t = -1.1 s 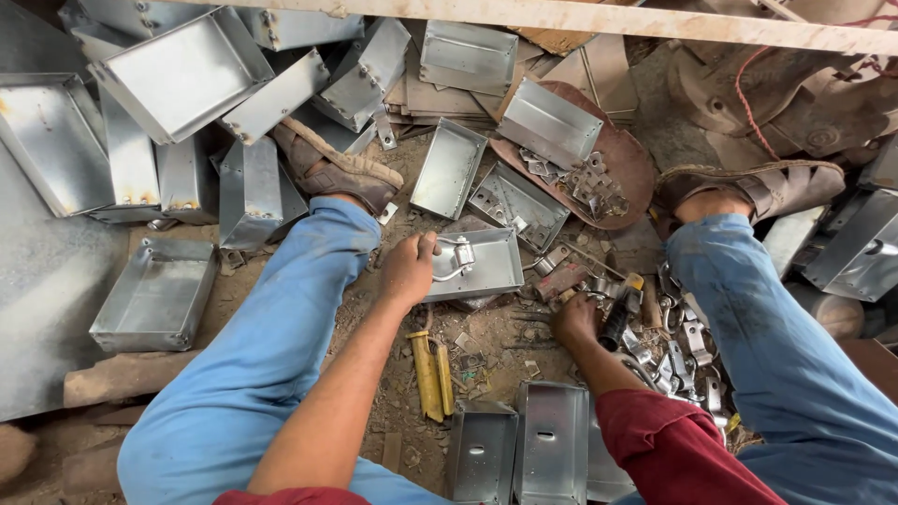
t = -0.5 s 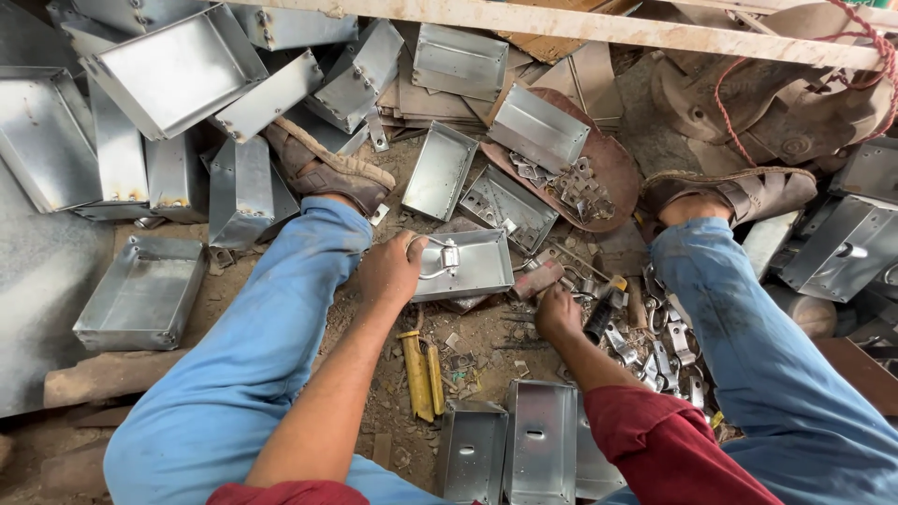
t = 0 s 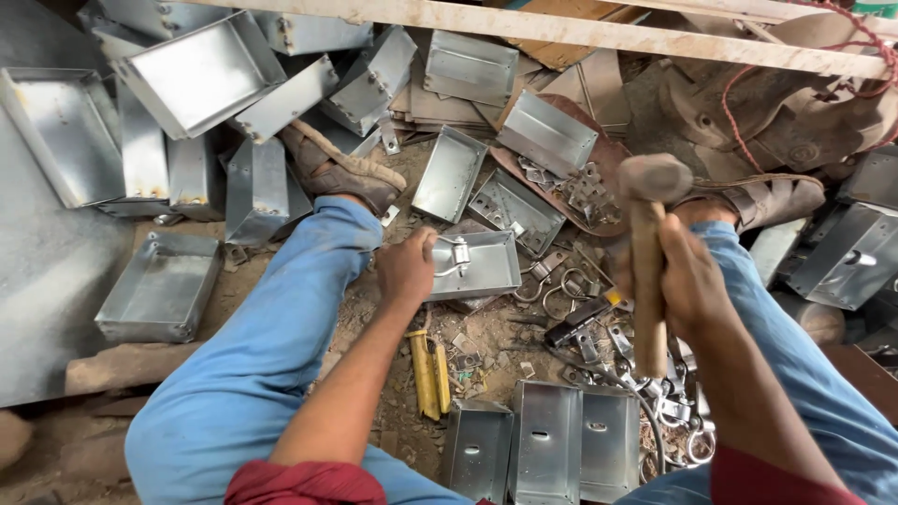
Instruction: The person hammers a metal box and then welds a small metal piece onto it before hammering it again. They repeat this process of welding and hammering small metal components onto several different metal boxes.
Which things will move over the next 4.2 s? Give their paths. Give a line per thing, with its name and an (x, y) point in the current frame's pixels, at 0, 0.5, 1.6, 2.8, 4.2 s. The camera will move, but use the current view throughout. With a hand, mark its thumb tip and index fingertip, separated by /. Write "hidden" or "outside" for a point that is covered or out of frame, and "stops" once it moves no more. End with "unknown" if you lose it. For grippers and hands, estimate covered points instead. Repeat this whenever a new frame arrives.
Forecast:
wooden-handled hammer: (650, 231) (639, 277) (509, 280) (511, 267) (575, 295)
metal box with ring latch: (474, 267) (476, 268) (476, 282) (478, 275) (493, 273)
left hand: (433, 240)/(436, 239) (439, 246)/(446, 245) (445, 251)/(453, 246) (444, 254)/(459, 249) (485, 274)/(444, 243)
right hand: (648, 237)/(624, 249) (636, 320)/(625, 331) (505, 299)/(517, 297) (511, 289)/(531, 302) (571, 309)/(572, 329)

